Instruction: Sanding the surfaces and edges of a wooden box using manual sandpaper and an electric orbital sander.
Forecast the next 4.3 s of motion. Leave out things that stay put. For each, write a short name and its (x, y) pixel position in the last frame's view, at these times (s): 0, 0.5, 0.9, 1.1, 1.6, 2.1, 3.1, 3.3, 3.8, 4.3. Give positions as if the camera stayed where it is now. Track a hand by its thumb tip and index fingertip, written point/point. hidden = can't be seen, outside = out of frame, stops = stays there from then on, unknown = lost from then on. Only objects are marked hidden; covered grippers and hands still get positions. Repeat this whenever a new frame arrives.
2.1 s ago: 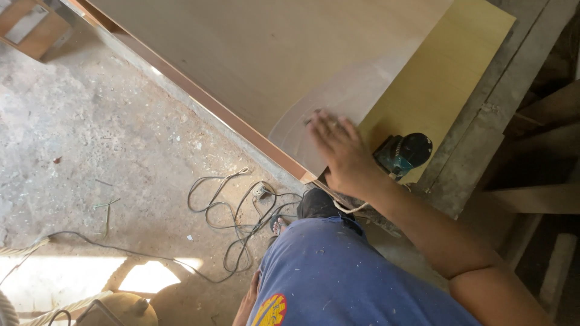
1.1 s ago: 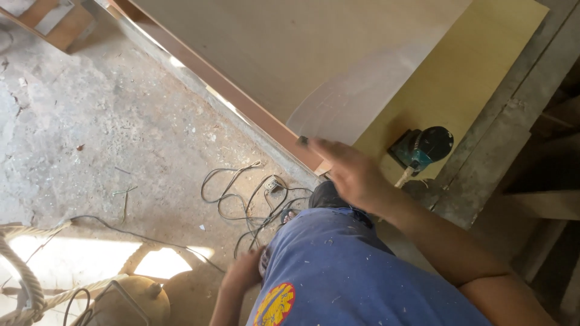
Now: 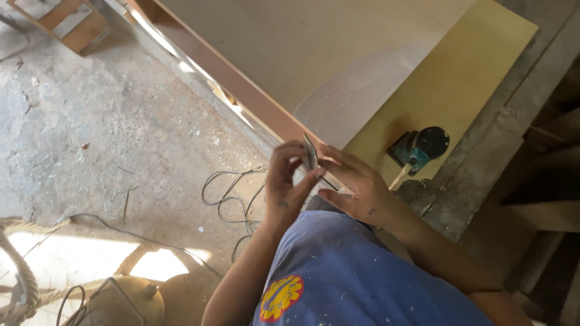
dark folded sandpaper: (311, 156) (329, 88) (342, 77) (347, 72) (362, 59) (351, 59) (365, 51) (348, 85) (346, 88) (345, 90)
left hand: (324, 170)/(309, 153) (339, 105)/(344, 89) (413, 74)/(406, 41) (403, 88)/(396, 51) (385, 105)/(375, 61) (372, 107)/(364, 59) (393, 104)/(382, 52) (379, 142)/(366, 85) (372, 147)/(362, 90) (371, 144)/(361, 91)
right hand: (316, 191)/(316, 157) (425, 121)/(432, 112) (423, 125)/(425, 121) (429, 123)/(427, 118) (437, 127)/(432, 120) (436, 130)/(431, 121) (431, 132)/(428, 125) stops

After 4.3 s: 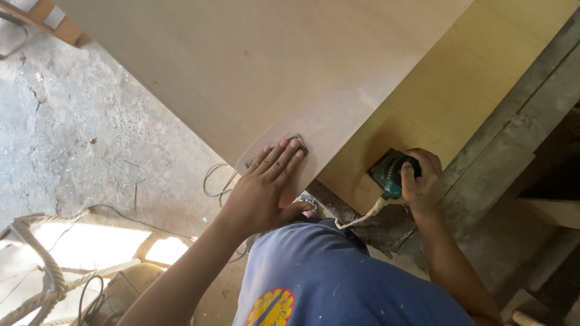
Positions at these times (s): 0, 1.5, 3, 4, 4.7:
dark folded sandpaper: (284, 150) (254, 184) (352, 83) (380, 95) (398, 72)
left hand: (312, 213)/(302, 151) (182, 66)/(155, 58) (175, 47)/(133, 44) stops
right hand: (408, 164)/(407, 152) (252, 213)/(253, 182) (348, 109)/(338, 90) (361, 95)/(348, 105) (406, 103)/(381, 56)

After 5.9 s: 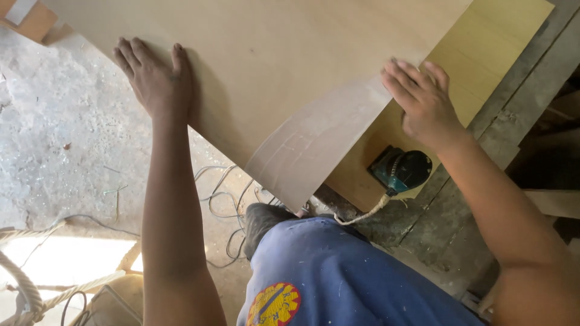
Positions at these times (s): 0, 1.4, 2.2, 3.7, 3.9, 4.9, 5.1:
dark folded sandpaper: (397, 72) (402, 56) (413, 58) (430, 57) (360, 99) (338, 141) (344, 123)
left hand: (175, 45)/(130, 38) (174, 45)/(134, 39) (175, 44)/(138, 35) (171, 48)/(150, 48) (177, 68)/(168, 68) (348, 174)/(348, 132) (371, 134)/(342, 118)
right hand: (414, 99)/(383, 76) (415, 98)/(386, 59) (433, 102)/(406, 66) (442, 86)/(431, 50) (373, 135)/(349, 107) (431, 158)/(414, 137) (480, 143)/(471, 124)

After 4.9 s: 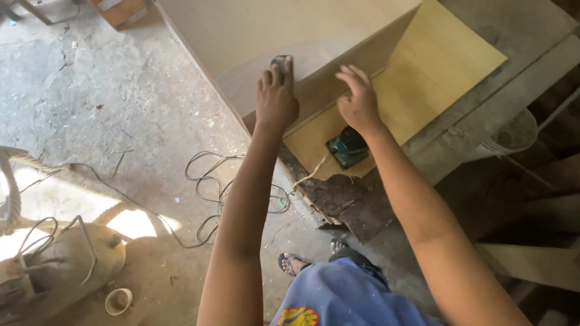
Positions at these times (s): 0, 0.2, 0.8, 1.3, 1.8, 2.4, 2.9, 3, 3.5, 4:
dark folded sandpaper: (280, 65) (290, 58) (320, 45) (321, 30) (335, 37) (333, 24) (410, 63) (430, 12) outside outside
left hand: (287, 100)/(288, 59) (309, 71)/(290, 56) (349, 43)/(325, 37) (350, 23)/(327, 20) (364, 40)/(339, 34) (358, 22)/(335, 18) (412, 51)/(397, 59) (377, 27)/(367, 23) (341, 3)/(323, 10) (341, 3)/(324, 8)
right hand: (348, 96)/(336, 74) (406, 117)/(402, 103) (399, 112)/(405, 101) (398, 113)/(403, 102) (400, 109)/(405, 96) (401, 108)/(406, 96) (403, 73)/(401, 64) (425, 14)/(428, 19) outside outside

